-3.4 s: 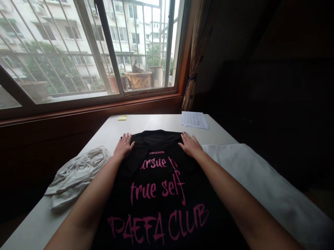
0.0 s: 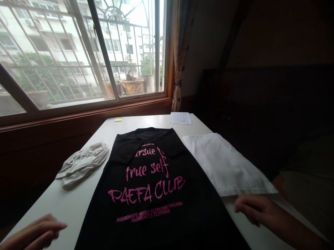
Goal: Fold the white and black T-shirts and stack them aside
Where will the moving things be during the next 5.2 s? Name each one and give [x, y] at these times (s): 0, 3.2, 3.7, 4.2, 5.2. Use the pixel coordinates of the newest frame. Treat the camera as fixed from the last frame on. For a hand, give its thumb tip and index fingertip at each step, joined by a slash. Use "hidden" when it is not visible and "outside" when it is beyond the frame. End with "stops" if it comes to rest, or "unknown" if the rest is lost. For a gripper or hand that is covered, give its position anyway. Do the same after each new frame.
black T-shirt with pink lettering: [150, 181] [176, 188] [178, 180] [165, 168] [164, 170]

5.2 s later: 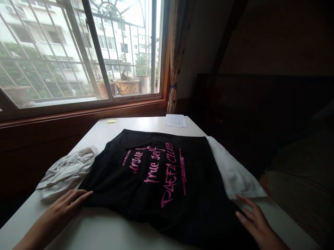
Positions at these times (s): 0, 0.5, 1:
black T-shirt with pink lettering: [159, 175] [160, 184] [162, 182]
right hand: [239, 210]/[238, 195] [252, 200]/[245, 191] [205, 149]/[208, 152]

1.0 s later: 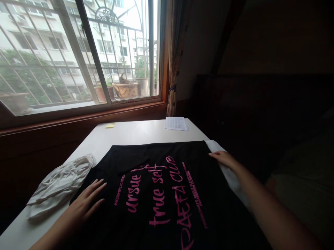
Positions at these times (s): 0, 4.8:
left hand: [100, 202]/[105, 184] [65, 193]/[70, 186]

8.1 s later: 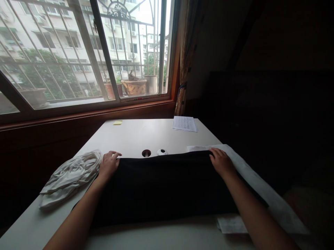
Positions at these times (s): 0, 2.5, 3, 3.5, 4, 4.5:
black T-shirt with pink lettering: [165, 187] [165, 186] [166, 197] [164, 211] [166, 214] [166, 211]
left hand: [119, 158]/[121, 156] [90, 204]/[86, 190] [60, 221]/[51, 206] unknown
right hand: [211, 155]/[208, 150] [248, 187]/[249, 189] [261, 192]/[257, 184] [246, 189]/[241, 184] [216, 164]/[214, 162] [221, 161]/[218, 159]

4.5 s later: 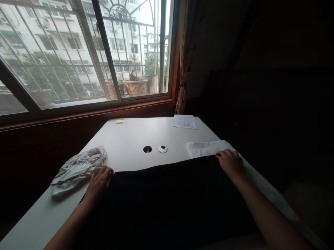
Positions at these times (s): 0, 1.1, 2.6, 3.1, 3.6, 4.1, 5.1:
left hand: [113, 174]/[113, 175] [121, 180]/[123, 167] [111, 173]/[114, 172] stops
right hand: [218, 156]/[216, 155] [210, 169]/[206, 160] [216, 167]/[213, 161] [217, 167]/[213, 161] [217, 167]/[213, 162] [217, 168]/[212, 163] [202, 186]/[202, 188]

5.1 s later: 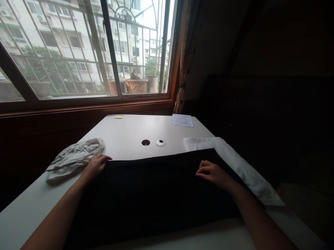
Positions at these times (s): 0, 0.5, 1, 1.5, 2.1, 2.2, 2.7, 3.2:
left hand: [107, 161]/[112, 160] [107, 161]/[112, 161] [107, 161]/[112, 161] [111, 161]/[114, 157] [131, 178]/[137, 164] [131, 178]/[137, 163] [132, 178]/[137, 164] [120, 173]/[124, 159]
right hand: [198, 174]/[198, 176] [208, 162]/[206, 163] unknown

